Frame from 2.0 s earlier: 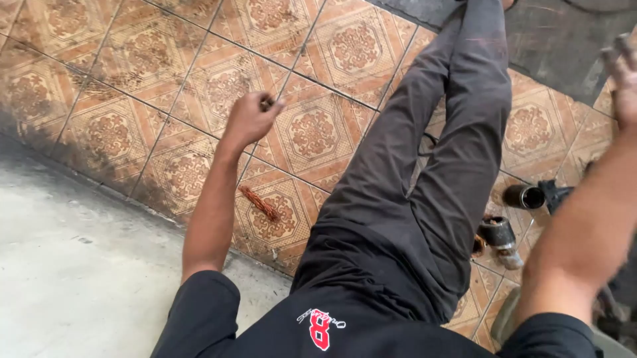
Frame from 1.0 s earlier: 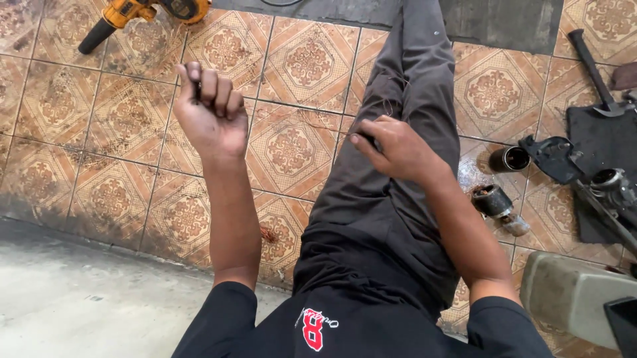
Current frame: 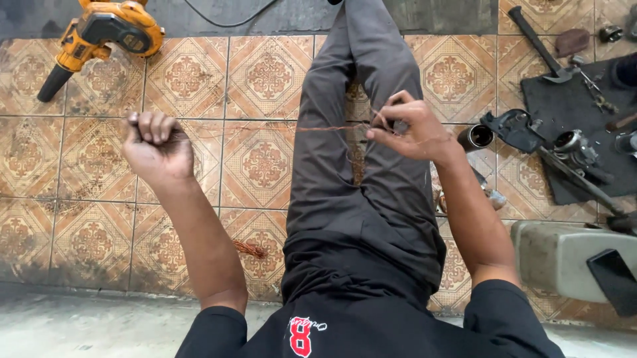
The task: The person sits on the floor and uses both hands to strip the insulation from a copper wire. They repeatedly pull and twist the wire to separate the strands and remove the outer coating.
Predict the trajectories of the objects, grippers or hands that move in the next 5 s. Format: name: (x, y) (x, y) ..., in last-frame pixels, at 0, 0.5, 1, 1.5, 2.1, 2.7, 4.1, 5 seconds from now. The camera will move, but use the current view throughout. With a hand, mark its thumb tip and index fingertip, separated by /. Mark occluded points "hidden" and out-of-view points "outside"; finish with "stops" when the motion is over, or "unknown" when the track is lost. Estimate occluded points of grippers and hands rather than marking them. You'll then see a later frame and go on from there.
thin copper wire strands: (318, 128) (324, 139) (344, 170) (326, 161) (323, 155) (341, 150) (353, 127) (324, 148)
left hand: (131, 119)/(131, 124) (244, 166)/(236, 168) (351, 173)/(340, 158) (304, 149)/(298, 159) (238, 143)/(235, 158) (212, 131)/(213, 147) (219, 126)/(228, 140) (304, 139)/(309, 154)
right hand: (368, 132)/(380, 132) (356, 146)/(352, 144) (347, 175)/(343, 175) (342, 168)/(337, 169) (377, 163)/(363, 156) (390, 159)/(374, 161) (505, 114)/(493, 137) (347, 151)/(343, 149)

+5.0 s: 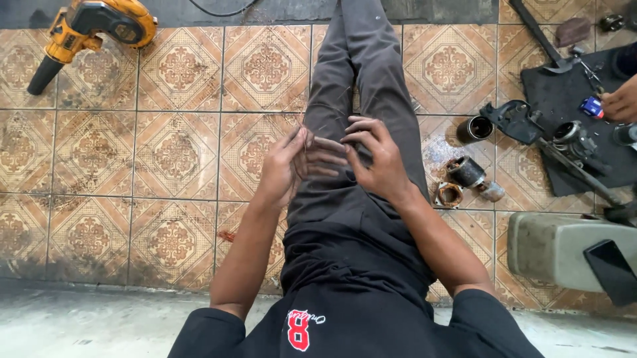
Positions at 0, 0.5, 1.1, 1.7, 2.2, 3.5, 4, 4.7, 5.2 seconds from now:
thin copper wire strands: (323, 139) (319, 113) (328, 159) (371, 127) (383, 160) (380, 167) (387, 172) (370, 169) (379, 163)
left hand: (302, 129)/(308, 145) (233, 114)/(275, 129) (303, 140)/(298, 169) (350, 138)/(350, 141) (367, 148)/(367, 143) (386, 161)/(380, 181) (385, 175)/(386, 184) (367, 158)/(351, 176) (374, 155)/(368, 176)
right hand: (346, 142)/(343, 140) (397, 128)/(400, 121) (337, 205)/(306, 145) (408, 102)/(391, 100) (435, 98)/(426, 123) (429, 110)/(412, 142) (418, 138)/(403, 172) (428, 117)/(410, 150) (441, 117)/(419, 149)

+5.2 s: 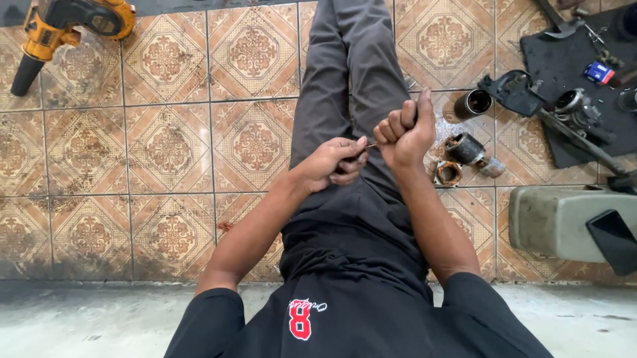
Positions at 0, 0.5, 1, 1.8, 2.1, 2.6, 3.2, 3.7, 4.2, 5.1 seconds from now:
thin copper wire strands: (371, 146) (373, 134) (366, 119) (315, 121) (301, 126) (319, 107) (328, 152) (322, 146) (332, 157) (311, 127)
left hand: (366, 138)/(361, 160) (362, 115)/(347, 150) (354, 101)/(349, 132) (265, 61)/(275, 80) (248, 65)/(269, 93) (253, 67)/(296, 59) (263, 103)/(323, 113) (260, 78)/(283, 125) (252, 108)/(291, 165) (279, 67)/(285, 101)
right hand: (434, 94)/(413, 129) (445, 91)/(424, 125) (450, 93)/(426, 127) (370, 106)/(358, 137) (370, 116)/(353, 121) (334, 117)/(327, 145) (330, 146)/(346, 162) (328, 139)/(345, 161) (331, 149)/(352, 167) (317, 125)/(327, 144)

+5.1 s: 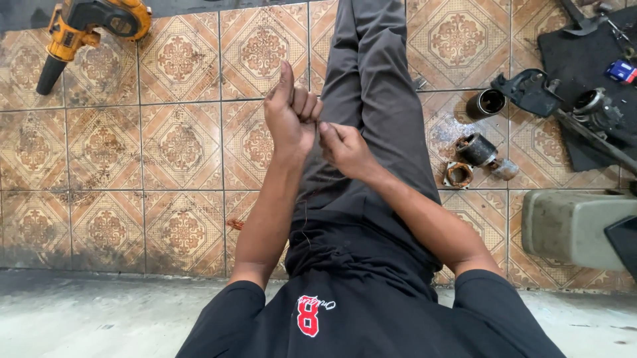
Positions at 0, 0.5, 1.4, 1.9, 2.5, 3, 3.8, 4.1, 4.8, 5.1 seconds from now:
thin copper wire strands: (317, 125) (326, 114) (362, 170) (355, 158) (358, 155) (387, 143) (371, 159) (363, 162) (380, 162) (379, 170)
left hand: (284, 65)/(290, 99) (219, 55)/(240, 35) (384, 168)/(366, 184) (373, 165)/(352, 171) (367, 179)/(355, 148) (394, 153)/(385, 125) (376, 174)/(359, 168) (371, 176)/(353, 186) (381, 161)/(351, 170) (378, 169)/(350, 174)
right hand: (322, 124)/(332, 143) (346, 123)/(339, 114) (373, 167)/(364, 162) (367, 160)/(354, 156) (360, 164)/(364, 135) (392, 157)/(404, 157) (379, 157)/(390, 165) (384, 168)/(384, 160) (380, 166)/(399, 168) (382, 174)/(398, 173)

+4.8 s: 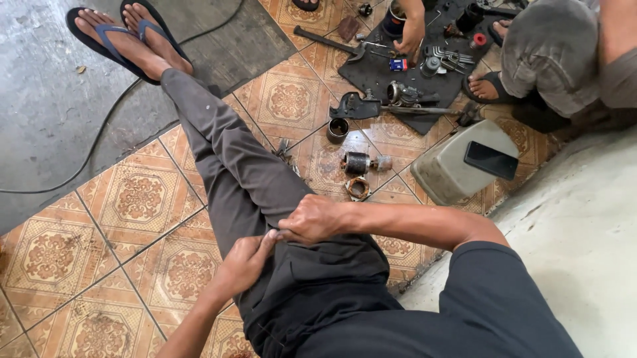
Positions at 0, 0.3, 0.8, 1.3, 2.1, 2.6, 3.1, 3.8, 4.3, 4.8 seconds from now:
thin copper wire strands: (276, 234) (280, 239) (278, 240) (278, 236) (272, 229) (193, 161) (76, 180) (201, 179) (234, 182) (241, 191)
left hand: (275, 233)/(257, 256) (278, 239)/(259, 260) (276, 245)/(263, 255) (279, 242)/(261, 253) (271, 233)/(264, 246) (186, 187)/(198, 217) (78, 201)/(120, 218) (204, 193)/(221, 224) (221, 213)/(237, 227) (236, 218)/(244, 251)
right hand: (277, 237)/(294, 227) (283, 242)/(296, 231) (284, 240)/(295, 246) (282, 237)/(293, 239) (281, 226)/(287, 220) (267, 176)/(255, 143) (212, 274)/(202, 269) (236, 177)/(229, 171) (240, 169)/(246, 137) (242, 170)/(236, 168)

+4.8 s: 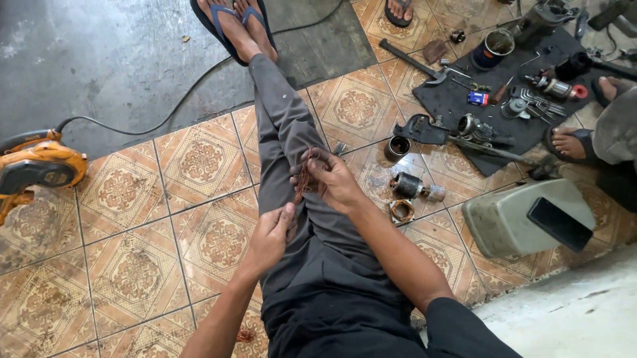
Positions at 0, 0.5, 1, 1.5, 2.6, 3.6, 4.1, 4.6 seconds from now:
thin copper wire strands: (303, 180) (298, 193) (301, 194) (303, 197) (304, 175) (240, 148) (244, 156) (258, 166)
left hand: (291, 203)/(290, 236) (293, 208)/(295, 241) (293, 202)/(296, 239) (296, 204)/(295, 235) (291, 192)/(291, 219) (235, 169)/(229, 199) (238, 178)/(232, 211) (251, 189)/(246, 221)
right hand: (309, 161)/(303, 157) (294, 181)/(300, 177) (304, 178)/(309, 177) (305, 185)/(304, 182) (323, 166)/(329, 141) (248, 314)/(247, 288) (238, 328)/(227, 298) (246, 344)/(192, 317)

